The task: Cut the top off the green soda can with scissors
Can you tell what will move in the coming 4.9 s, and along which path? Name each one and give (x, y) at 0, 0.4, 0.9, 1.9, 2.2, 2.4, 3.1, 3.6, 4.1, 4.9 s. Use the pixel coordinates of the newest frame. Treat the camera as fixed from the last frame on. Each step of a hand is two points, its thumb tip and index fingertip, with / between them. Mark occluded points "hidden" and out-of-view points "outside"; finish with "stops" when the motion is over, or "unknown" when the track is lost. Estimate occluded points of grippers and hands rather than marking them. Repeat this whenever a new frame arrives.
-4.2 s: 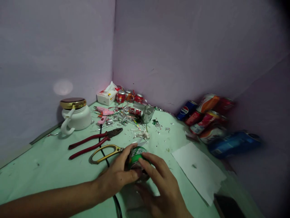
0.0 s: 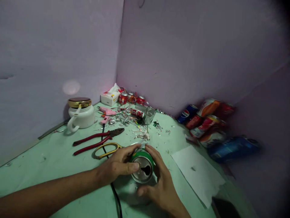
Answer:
green soda can: (143, 165) (148, 163) (144, 166) (154, 155) (154, 156) (153, 156) (150, 161) (149, 164) (147, 164) (162, 154)
round silver can lid: (142, 170) (143, 160) (137, 165) (137, 159) (137, 161) (137, 165) stops
right hand: (137, 193)/(145, 149) (138, 171)/(144, 150) (141, 173)/(142, 152) (147, 159)/(154, 144) (146, 158)/(153, 144) (146, 159)/(153, 145) (139, 165)/(151, 148) (141, 162)/(146, 152) (155, 157)/(145, 152) (152, 157)/(163, 143)

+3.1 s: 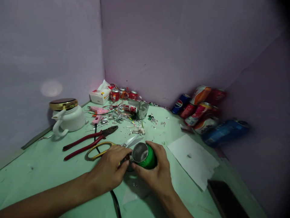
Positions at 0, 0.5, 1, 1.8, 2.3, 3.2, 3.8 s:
green soda can: (144, 156) (144, 159) (141, 159) (156, 147) (151, 149) (154, 148) (152, 151)
gold-handled scissors: (114, 146) (114, 146) (114, 146) (119, 148) (121, 148) (117, 129) (122, 141)
left hand: (127, 159)/(134, 156) (129, 159)/(134, 153) (132, 166)/(134, 146) unknown
right hand: (133, 161)/(144, 143) (135, 159)/(141, 147) (148, 152)/(139, 147) (147, 152)/(158, 136) (141, 154)/(152, 138) (144, 153)/(157, 137) (145, 159)/(153, 139)

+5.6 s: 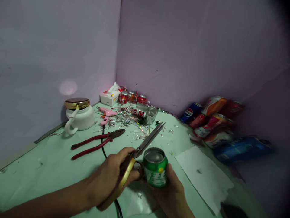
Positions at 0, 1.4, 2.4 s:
gold-handled scissors: (134, 155) (136, 165) (136, 166)
left hand: (136, 172)/(136, 158) (128, 165)/(140, 158) (125, 167)/(139, 151)
right hand: (164, 163)/(147, 159) (170, 156)/(158, 159) (164, 158)/(154, 160)

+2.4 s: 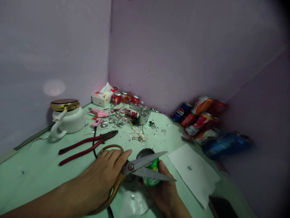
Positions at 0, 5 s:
green soda can: (149, 168) (161, 156)
gold-handled scissors: (129, 168) (125, 155)
left hand: (117, 169)/(132, 152) (108, 168)/(120, 150)
right hand: (157, 158)/(146, 160) (165, 153)/(161, 151)

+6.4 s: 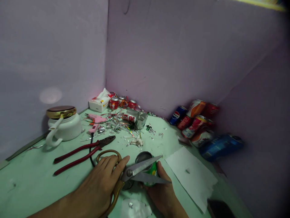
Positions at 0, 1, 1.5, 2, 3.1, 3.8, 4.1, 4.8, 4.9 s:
left hand: (116, 175)/(130, 159) (116, 177)/(130, 159) (116, 177)/(130, 159) (116, 177)/(130, 159) (114, 176)/(128, 159) (116, 175)/(129, 159) (117, 174)/(130, 156) (112, 178)/(130, 159) (111, 179)/(129, 160)
right hand: (155, 160)/(144, 164) (154, 160)/(145, 163) (154, 161)/(145, 163) (156, 167)/(147, 168) (152, 166)/(144, 164) (155, 165)/(147, 165) (154, 167)/(147, 165) (152, 169)/(144, 166) (151, 168)/(145, 167)

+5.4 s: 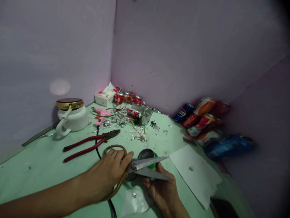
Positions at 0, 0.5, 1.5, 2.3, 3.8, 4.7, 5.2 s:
green soda can: (147, 164) (153, 163) (150, 163) (152, 162) (149, 163) (156, 160) (152, 163)
gold-handled scissors: (132, 166) (130, 156) (131, 165) (133, 166) (132, 166) (123, 147) (121, 146)
left hand: (117, 169)/(133, 154) (122, 161)/(132, 146) (118, 166)/(132, 152) (123, 168)/(131, 163) (118, 170)/(133, 153) (117, 153)/(125, 141) (114, 152)/(122, 137)
right hand: (155, 161)/(151, 162) (161, 160)/(154, 157) (159, 160)/(150, 159) (161, 165)/(158, 161) (158, 159)/(150, 160) (166, 154)/(154, 152) (162, 158)/(151, 156)

